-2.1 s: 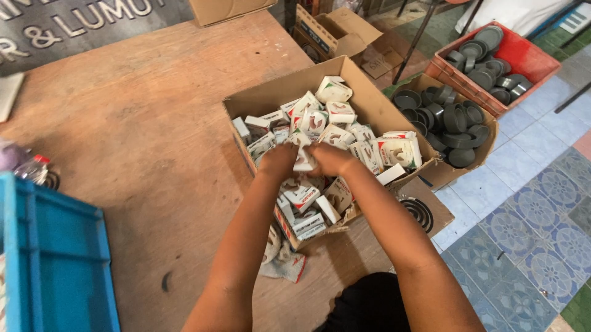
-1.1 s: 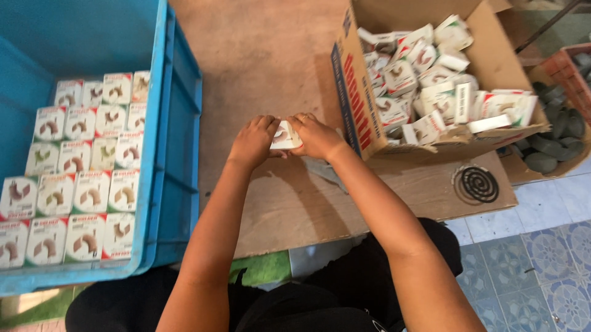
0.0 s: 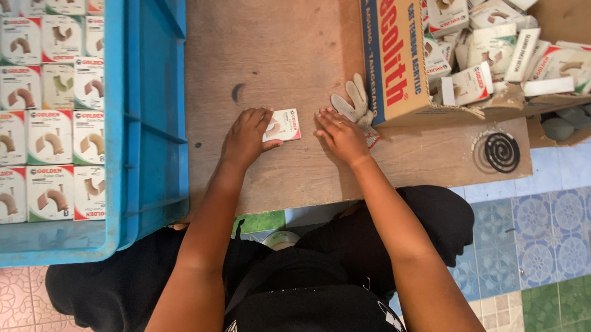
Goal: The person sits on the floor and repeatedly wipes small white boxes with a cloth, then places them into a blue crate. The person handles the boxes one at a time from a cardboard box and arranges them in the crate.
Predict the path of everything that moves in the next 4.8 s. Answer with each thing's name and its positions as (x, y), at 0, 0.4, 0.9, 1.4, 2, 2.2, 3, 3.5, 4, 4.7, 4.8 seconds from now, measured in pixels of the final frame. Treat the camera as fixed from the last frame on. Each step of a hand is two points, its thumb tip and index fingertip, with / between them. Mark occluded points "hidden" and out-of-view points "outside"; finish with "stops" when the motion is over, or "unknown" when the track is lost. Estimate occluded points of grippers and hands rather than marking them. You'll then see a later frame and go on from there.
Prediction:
grey work glove used as a cloth: (356, 111) (357, 110) (334, 121) (330, 118) (328, 117) (329, 116) (329, 115) (329, 118) (322, 118) stops
left hand: (279, 142)/(271, 111) (279, 142)/(271, 109) (279, 144)/(271, 111) (278, 143)/(271, 111) (279, 142)/(271, 111) (275, 143)/(270, 112) (271, 132)/(265, 121) (265, 154)/(291, 105) (277, 150)/(271, 105) (279, 142)/(269, 102) (283, 150)/(269, 101)
right hand: (317, 133)/(316, 116) (330, 118)/(316, 117) (281, 150)/(282, 126) (274, 151)/(282, 117) (279, 162)/(283, 127) (274, 142)/(283, 111) (274, 144)/(278, 114) (273, 159)/(278, 124) (273, 156)/(274, 125) (269, 157)/(273, 121) (274, 162)/(274, 126)

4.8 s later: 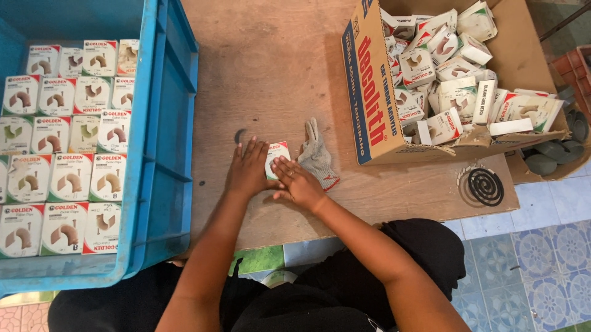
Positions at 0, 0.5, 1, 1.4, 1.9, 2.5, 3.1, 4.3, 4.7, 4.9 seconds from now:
left hand: (280, 188)/(267, 145) (270, 186)/(259, 137) (270, 185)/(265, 141) (271, 183)/(267, 141) (271, 178)/(260, 136) (272, 185)/(260, 138) (264, 178)/(258, 135) (274, 184)/(267, 141) (273, 183)/(265, 140) (266, 179)/(262, 135)
right hand: (271, 199)/(271, 166) (263, 187)/(266, 155) (262, 186)/(264, 155) (268, 188)/(268, 160) (267, 175)/(271, 148) (273, 189)/(271, 160) (259, 177)/(263, 148) (271, 189)/(272, 158) (266, 193)/(266, 162) (263, 202)/(264, 168)

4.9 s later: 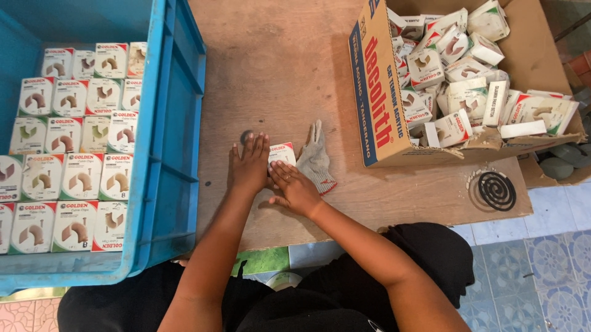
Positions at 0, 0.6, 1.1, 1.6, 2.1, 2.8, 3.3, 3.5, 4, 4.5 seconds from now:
grey work glove used as a cloth: (315, 160) (317, 154) (319, 151) (319, 153) (317, 155) (317, 153) (319, 148) stops
right hand: (266, 203)/(268, 170) (263, 175)/(271, 147) (271, 175)/(277, 144) (275, 188)/(276, 157) (264, 183)/(267, 154) (269, 182)/(273, 153) (272, 167)/(281, 142) (276, 196)/(277, 163) (279, 200)/(271, 177) (295, 192)/(286, 174)

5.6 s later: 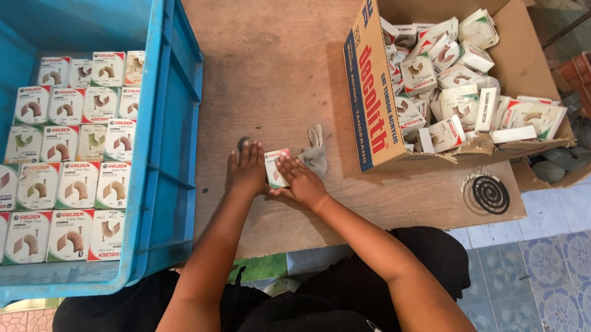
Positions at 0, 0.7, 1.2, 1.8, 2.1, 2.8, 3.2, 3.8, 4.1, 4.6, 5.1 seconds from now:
left hand: (273, 193)/(259, 144) (269, 188)/(260, 143) (272, 194)/(267, 149) (274, 193)/(268, 148) (273, 194)/(267, 148) (274, 192)/(268, 148) (273, 194)/(267, 147) (274, 193)/(264, 142) (273, 194)/(269, 147) stops
right hand: (273, 193)/(276, 163) (264, 185)/(265, 158) (270, 194)/(271, 164) (282, 197)/(277, 173) (278, 210)/(272, 185) (277, 208)/(275, 179) (268, 177)/(275, 152) (273, 198)/(271, 169) (272, 197)/(275, 164) (282, 212)/(278, 179) (276, 193)/(277, 164)

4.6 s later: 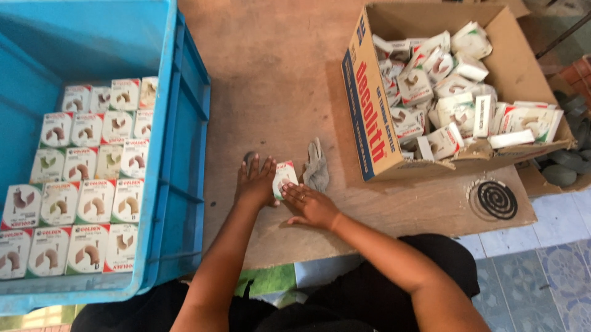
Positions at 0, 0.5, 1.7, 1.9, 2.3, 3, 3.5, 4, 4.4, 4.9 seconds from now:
small white cable clip box: (284, 179) (282, 181) (277, 173) (276, 172) (275, 170) (273, 183) stops
left hand: (276, 205)/(273, 162) (276, 206)/(272, 163) (271, 178)/(274, 157) (272, 178)/(274, 161) (270, 169)/(269, 167) (281, 206)/(274, 183) (278, 205)/(275, 184) (275, 202)/(271, 184) (276, 204)/(269, 177) (276, 208)/(265, 169)
right hand: (286, 224)/(281, 192) (279, 206)/(280, 178) (282, 191)/(276, 159) (279, 181)/(276, 160) (282, 173)/(275, 163) (283, 202)/(277, 187) (292, 170)/(291, 162) (283, 187)/(278, 179) (274, 204)/(274, 179) (274, 196)/(275, 174)

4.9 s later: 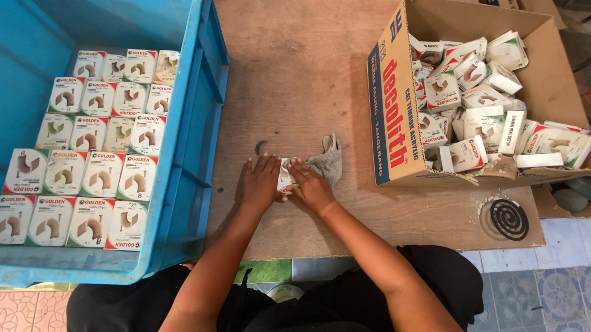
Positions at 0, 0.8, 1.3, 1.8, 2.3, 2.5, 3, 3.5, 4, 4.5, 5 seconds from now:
grey work glove used as a cloth: (328, 161) (322, 167) (320, 166) (318, 166) (318, 168) (321, 165) stops
left hand: (286, 201)/(279, 159) (279, 190)/(275, 154) (275, 188)/(277, 152) (282, 203)/(281, 157) (282, 202)/(279, 150) (283, 204)/(278, 149) (283, 203)/(276, 148) (281, 202)/(277, 147) (283, 200)/(281, 156) stops
right hand: (285, 188)/(288, 166) (273, 189)/(276, 164) (268, 194)/(274, 167) (285, 218)/(281, 190) (281, 219)/(279, 192) (274, 191)/(277, 166) (274, 189)/(279, 160) (270, 191)/(277, 162) (283, 198)/(287, 176) stops

